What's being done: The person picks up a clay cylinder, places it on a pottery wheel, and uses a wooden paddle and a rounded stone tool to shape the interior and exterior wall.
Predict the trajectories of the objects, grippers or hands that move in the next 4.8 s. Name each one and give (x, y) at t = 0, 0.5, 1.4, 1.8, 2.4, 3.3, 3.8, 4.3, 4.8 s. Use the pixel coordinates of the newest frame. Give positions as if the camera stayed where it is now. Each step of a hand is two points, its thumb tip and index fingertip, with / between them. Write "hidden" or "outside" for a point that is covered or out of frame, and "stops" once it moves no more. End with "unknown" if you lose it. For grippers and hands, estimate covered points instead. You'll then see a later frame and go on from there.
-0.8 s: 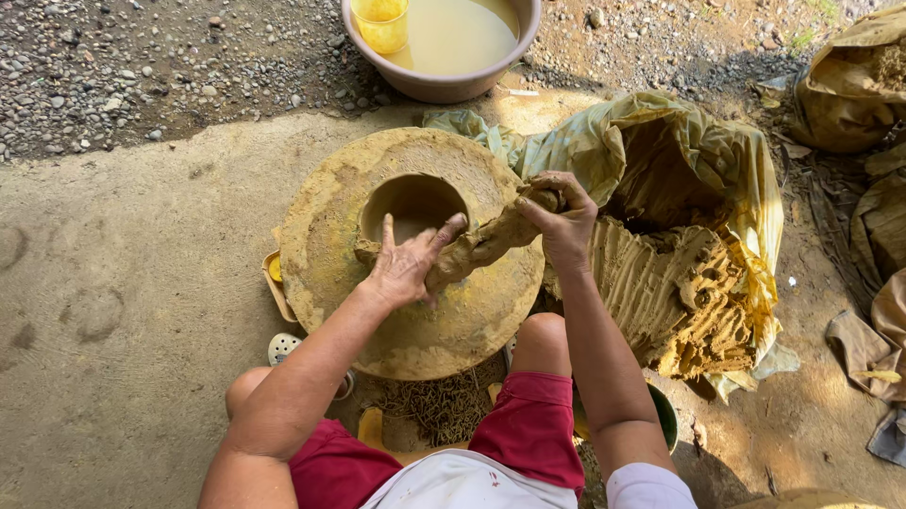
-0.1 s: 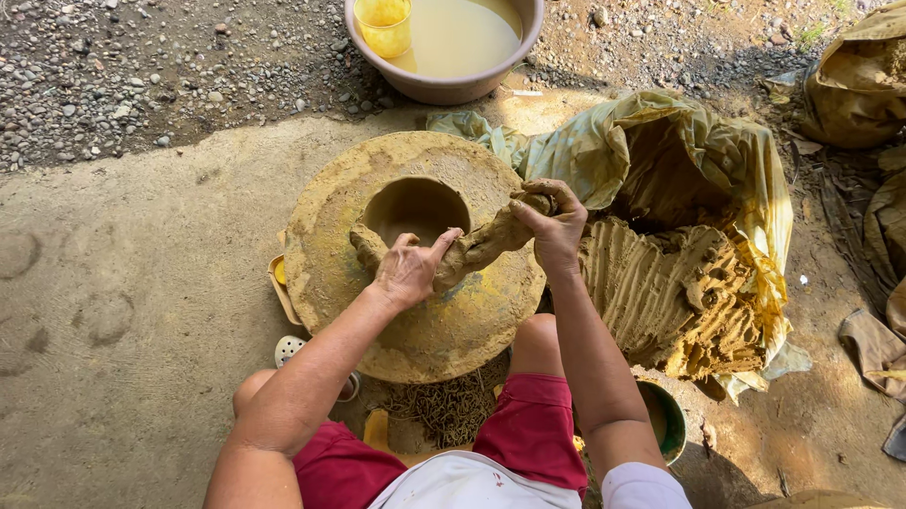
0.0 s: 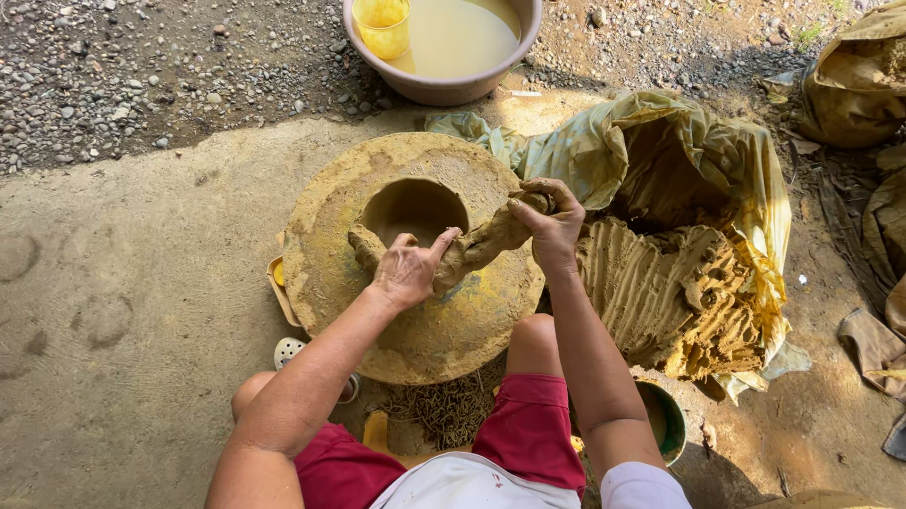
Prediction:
thick clay coil: (467, 252) (469, 252) (467, 247) (445, 258) (443, 260) (451, 265) (449, 266) (449, 262) (449, 258)
left hand: (421, 276)/(453, 224) (441, 284)/(458, 215) (453, 266)/(459, 200) (374, 305)/(325, 292) (369, 253)/(331, 230) (420, 278)/(452, 223) (424, 279)/(456, 224) (437, 281)/(457, 215) (446, 275)/(453, 203)
right hand: (513, 204)/(527, 187) (512, 197)/(525, 181) (503, 176)/(514, 162) (515, 175)/(530, 142) (496, 211)/(512, 183) (488, 213)/(500, 196) (483, 213)/(495, 196) (479, 202)/(490, 187) (470, 197)/(479, 183)

